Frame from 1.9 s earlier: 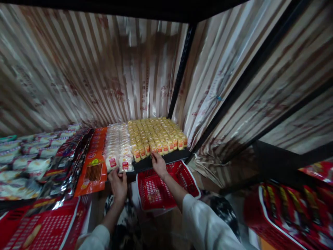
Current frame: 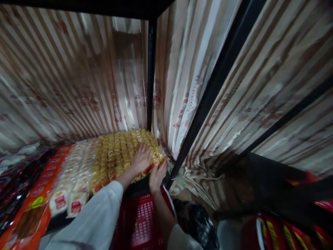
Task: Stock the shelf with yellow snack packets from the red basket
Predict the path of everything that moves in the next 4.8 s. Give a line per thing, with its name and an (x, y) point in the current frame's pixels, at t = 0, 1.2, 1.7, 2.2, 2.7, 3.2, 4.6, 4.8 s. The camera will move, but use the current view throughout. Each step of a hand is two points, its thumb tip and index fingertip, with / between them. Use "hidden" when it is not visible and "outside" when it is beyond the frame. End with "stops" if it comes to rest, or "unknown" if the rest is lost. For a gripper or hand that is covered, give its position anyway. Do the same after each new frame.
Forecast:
left hand: (151, 154)/(151, 147) (149, 181)/(152, 183) (160, 176)/(165, 173) (158, 168)/(163, 166) (161, 167)/(165, 165) (159, 168)/(163, 168) (126, 186)/(132, 180) (129, 181)/(134, 177)
right hand: (158, 164)/(166, 159) (160, 167)/(164, 158) (162, 178)/(164, 166) (136, 143)/(138, 138) (136, 144)/(138, 138) (135, 141)/(135, 136) (132, 162)/(131, 156) (117, 153)/(119, 146)

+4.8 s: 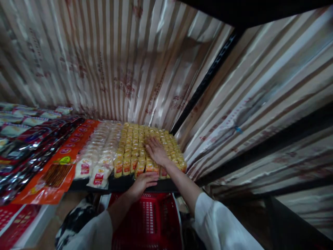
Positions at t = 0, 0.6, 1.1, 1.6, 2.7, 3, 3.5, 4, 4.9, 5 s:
left hand: (156, 177)/(158, 175) (156, 175)/(158, 174) (156, 178)/(156, 178) (155, 183)/(153, 184) (141, 180)/(140, 177) (141, 179)/(140, 176) (140, 180)/(140, 179) (133, 179)/(135, 181) (128, 173)/(128, 173) (128, 174)/(129, 173)
right hand: (147, 145)/(147, 139) (140, 145)/(141, 139) (133, 147)/(133, 141) (151, 161)/(147, 156) (129, 153)/(129, 145) (121, 146)/(125, 139) (122, 143)/(125, 138) (124, 143)/(126, 139) (121, 136)/(126, 130) (123, 136)/(128, 129)

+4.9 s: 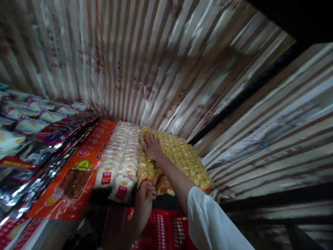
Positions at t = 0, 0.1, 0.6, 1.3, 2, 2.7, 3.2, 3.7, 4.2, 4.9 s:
left hand: (153, 187)/(152, 186) (153, 188)/(152, 185) (153, 190)/(152, 185) (153, 191)/(154, 185) (153, 191)/(154, 186) (151, 193)/(154, 188) (143, 207)/(148, 191) (144, 209)/(147, 187) (144, 211)/(148, 189) (111, 209)/(119, 196)
right hand: (143, 142)/(147, 135) (144, 142)/(147, 135) (145, 138)/(148, 132) (144, 133)/(147, 129) (142, 130)/(144, 127) (176, 211)/(169, 197) (167, 249)/(160, 230) outside/(151, 240) (156, 249)/(151, 233) (128, 214)/(121, 200)

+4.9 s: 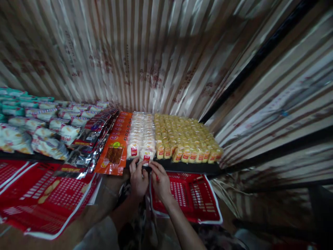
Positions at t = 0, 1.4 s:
right hand: (154, 172)/(148, 164) (150, 167)/(150, 154)

